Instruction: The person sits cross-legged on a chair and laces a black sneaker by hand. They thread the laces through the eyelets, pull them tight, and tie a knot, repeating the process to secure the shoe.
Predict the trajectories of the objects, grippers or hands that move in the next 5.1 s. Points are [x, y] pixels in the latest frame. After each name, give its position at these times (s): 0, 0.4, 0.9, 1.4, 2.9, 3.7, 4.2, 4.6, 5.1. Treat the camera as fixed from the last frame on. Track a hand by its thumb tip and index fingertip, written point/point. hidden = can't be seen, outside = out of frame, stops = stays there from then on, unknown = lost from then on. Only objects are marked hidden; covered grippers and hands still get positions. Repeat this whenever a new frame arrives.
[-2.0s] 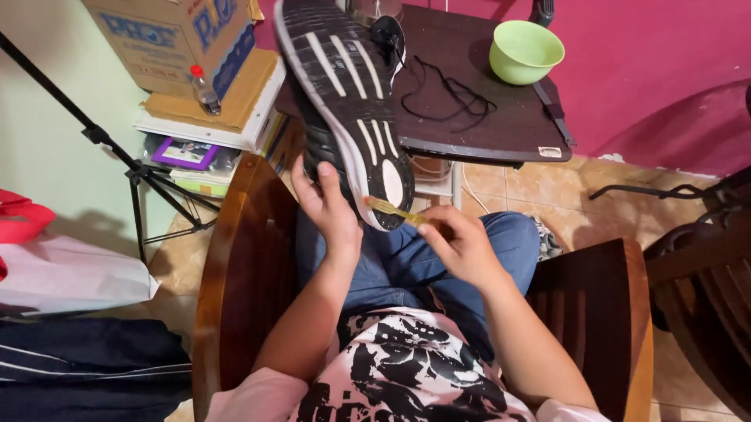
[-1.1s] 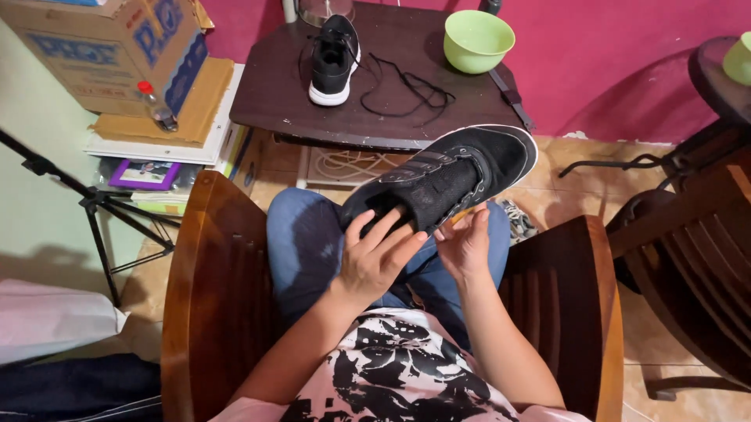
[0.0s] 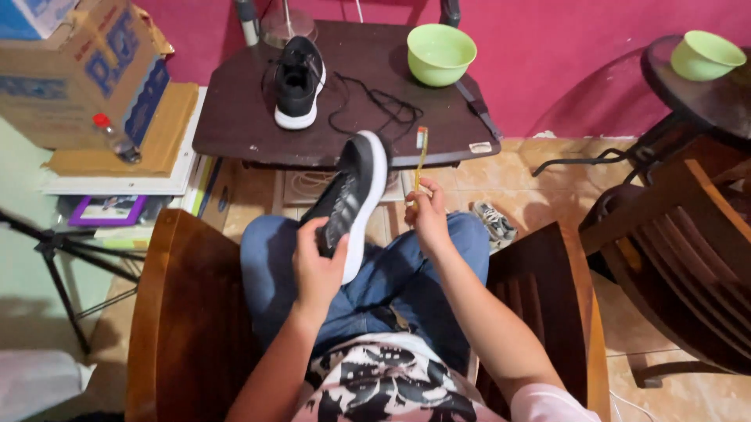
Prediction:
black sneaker with white sole: [351, 202] [330, 193] [329, 176] [329, 178] [365, 122] [368, 130] stops
yellow toothbrush: [419, 166] [465, 86] [441, 90] stops
black shoelace: [378, 105] [378, 105] [378, 105] [380, 109] [429, 160] [412, 163] [339, 178] [386, 213] [418, 249]
left hand: [343, 238]/[321, 219] [325, 228]/[300, 212] [329, 212]/[307, 192] [340, 216]/[323, 190] [390, 148]/[390, 102] [400, 213]/[397, 206] [137, 101]/[162, 120] [272, 142]/[278, 130] [411, 217]/[406, 201]
right hand: [417, 194]/[421, 180] [466, 112]/[469, 94] [440, 114]/[448, 97] [363, 137]/[357, 130] [657, 246]/[648, 239] [418, 212]/[410, 227] [490, 234]/[484, 229] [504, 238]/[501, 243] [416, 215]/[410, 202]

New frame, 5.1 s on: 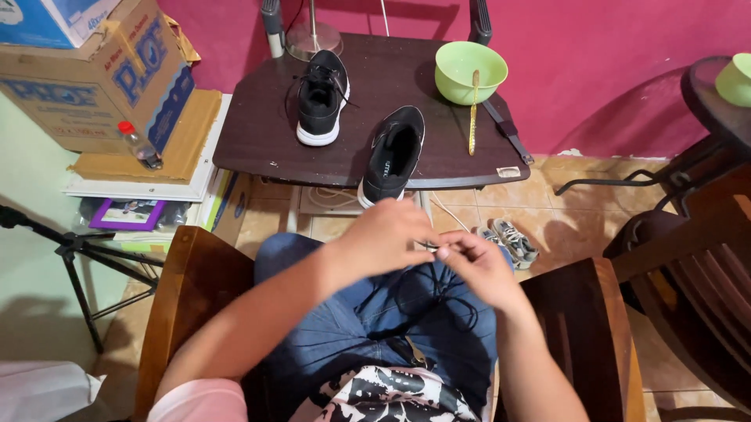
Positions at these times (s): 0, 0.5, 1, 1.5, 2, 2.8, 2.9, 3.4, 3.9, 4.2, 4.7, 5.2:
black sneaker with white sole: [394, 157] [399, 162] [395, 160] [382, 171] [386, 181] [388, 183] [388, 183] [389, 185] [386, 184] stops
black shoelace: [440, 287] [443, 283] [408, 249] [403, 259] [404, 258] [416, 248] [415, 245] [418, 240] [421, 235] [405, 245] hidden hidden
left hand: [436, 255]/[432, 238] [405, 141]/[414, 130] [395, 167]/[393, 139] [397, 181]/[403, 170] [395, 182]/[390, 177] [393, 183]/[392, 175] [391, 181]/[391, 175] [395, 179]/[393, 176] [402, 178]/[397, 178] [391, 168]/[387, 172] [379, 186]/[378, 168] [352, 263]/[343, 257]
right hand: [441, 253]/[434, 237] [450, 214]/[440, 204] [407, 166]/[420, 147] [403, 209]/[412, 183] [421, 193]/[415, 178] [414, 174]/[423, 170] [415, 170]/[421, 167] [409, 166]/[412, 171] [403, 180]/[405, 158] [394, 207]/[399, 162] [396, 195]/[408, 157] [393, 192]/[409, 158]

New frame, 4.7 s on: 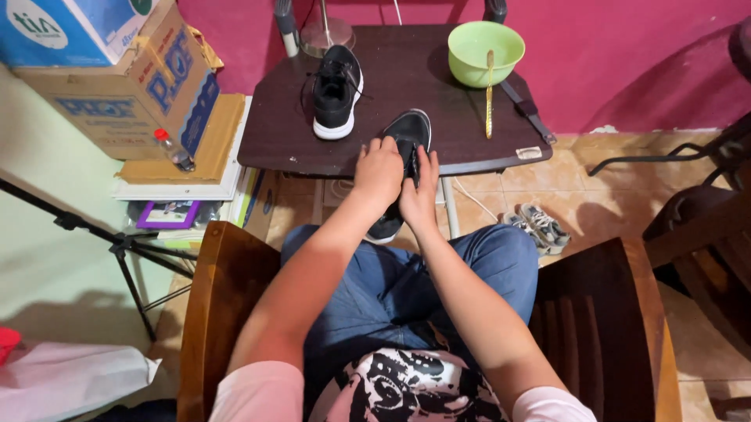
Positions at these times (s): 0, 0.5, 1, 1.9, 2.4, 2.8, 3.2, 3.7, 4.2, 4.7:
black shoelace: hidden hidden hidden [426, 168] [437, 230] [432, 198] [430, 177] [429, 178] [422, 181] [425, 187]
left hand: [393, 175]/[392, 157] [369, 251]/[361, 246] [349, 321]/[344, 287] [403, 234]/[391, 215] [407, 228]/[398, 211] [409, 228]/[399, 211] [423, 226]/[405, 193] [410, 206]/[405, 198] [407, 207]/[404, 203] [404, 212]/[400, 209]
right hand: [411, 184]/[420, 145] [408, 181]/[422, 146] [406, 180]/[423, 145] [417, 179]/[422, 167] [445, 327]/[454, 331] unknown

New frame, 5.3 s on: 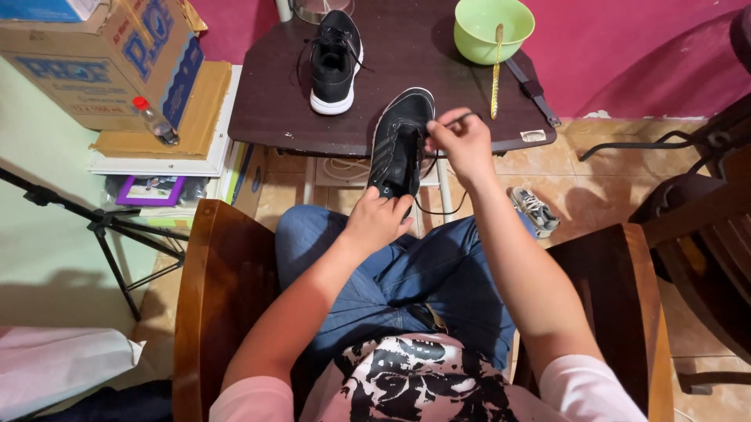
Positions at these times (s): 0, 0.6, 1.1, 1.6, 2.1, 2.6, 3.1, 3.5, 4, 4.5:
black shoelace: [439, 158] [435, 150] [441, 156] [440, 158] [439, 163] [426, 169] [424, 171] [420, 174] [426, 162] [443, 158]
left hand: [413, 215]/[407, 200] [399, 209]/[416, 198] [397, 206]/[418, 197] [401, 203]/[419, 196] [404, 210]/[418, 187] [409, 212]/[421, 188] [414, 211]/[415, 185] [420, 210]/[414, 189] [428, 165]/[413, 148] [423, 175]/[414, 150]
right hand: [429, 126]/[438, 118] [407, 120]/[408, 109] [413, 112]/[410, 103] [400, 124]/[406, 117] [412, 128]/[412, 119] [396, 133]/[407, 131] [402, 138]/[408, 139] [424, 249]/[430, 253] [432, 227]/[431, 227] [417, 217]/[415, 220]

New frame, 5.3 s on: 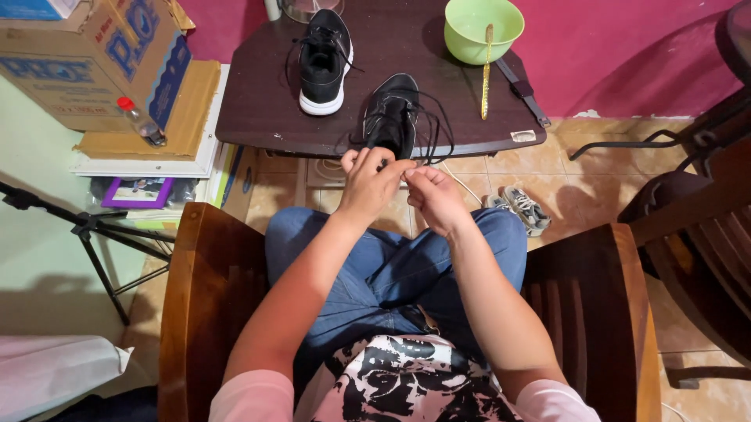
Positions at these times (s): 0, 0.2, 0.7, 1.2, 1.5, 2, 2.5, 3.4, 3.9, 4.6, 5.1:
black sneaker with white sole: [390, 129] [390, 133] [390, 131] [389, 132] [389, 132] [390, 131] [387, 130] [389, 128] [390, 149] [384, 176] [381, 176]
black shoelace: [432, 143] [432, 139] [430, 135] [430, 136] [429, 135] [428, 130] [428, 161] [480, 268] [406, 207] [396, 249] [385, 260]
left hand: [402, 168]/[412, 163] [404, 162]/[407, 159] [405, 157]/[406, 154] [403, 156]/[402, 153] [401, 152]/[399, 151] [411, 162]/[407, 151] [423, 170]/[397, 158] [420, 173]/[402, 161] [405, 209]/[399, 201] [404, 252]/[398, 252] [400, 262]/[381, 245]
right hand: [409, 171]/[407, 177] [422, 180]/[408, 167] [419, 162]/[416, 153] [408, 160]/[404, 155] [414, 163]/[416, 157] [412, 153]/[412, 153] [512, 181]/[505, 185] outside [428, 206]/[424, 197] [397, 202]/[408, 185] [401, 198]/[403, 177]

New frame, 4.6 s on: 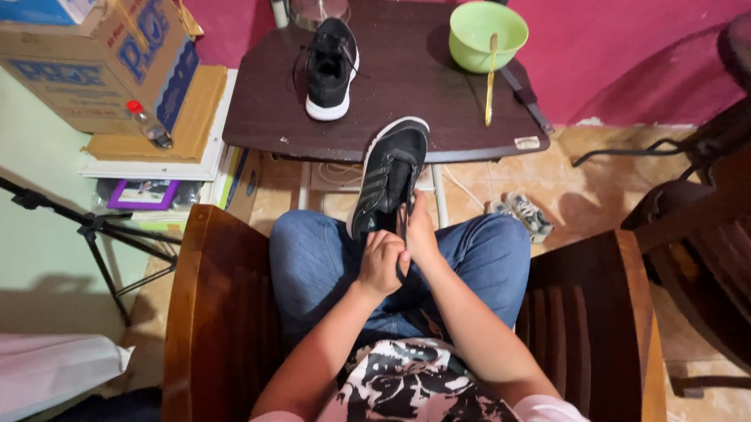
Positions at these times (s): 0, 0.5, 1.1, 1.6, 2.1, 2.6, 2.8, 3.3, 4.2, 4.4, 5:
black sneaker with white sole: [388, 179] [385, 179] [385, 183] [384, 185] [386, 184] [383, 190] [379, 192] [378, 194] [363, 207] stops
black shoelace: [400, 252] [388, 264] [345, 241] [326, 248] [377, 202] [381, 187] [378, 188] [389, 193] [468, 200] [471, 211] [396, 215]
left hand: [408, 256]/[402, 256] [403, 266]/[385, 248] [333, 184]/[346, 188] [316, 215]/[333, 196] [381, 186]/[362, 168] [372, 184]/[365, 187] [362, 186]/[356, 188] [382, 211]/[352, 188] [357, 205]/[337, 201] [358, 206]/[337, 201] [365, 209]/[350, 197]
right hand: [401, 206]/[411, 189] [404, 202]/[407, 181] [407, 202]/[412, 182] [409, 203]/[407, 187] [398, 199]/[389, 188] [393, 189]/[393, 188] [393, 190]/[392, 191] [396, 194]/[395, 195] [593, 259]/[572, 230] [634, 272]/[644, 225] [410, 197]/[401, 207]

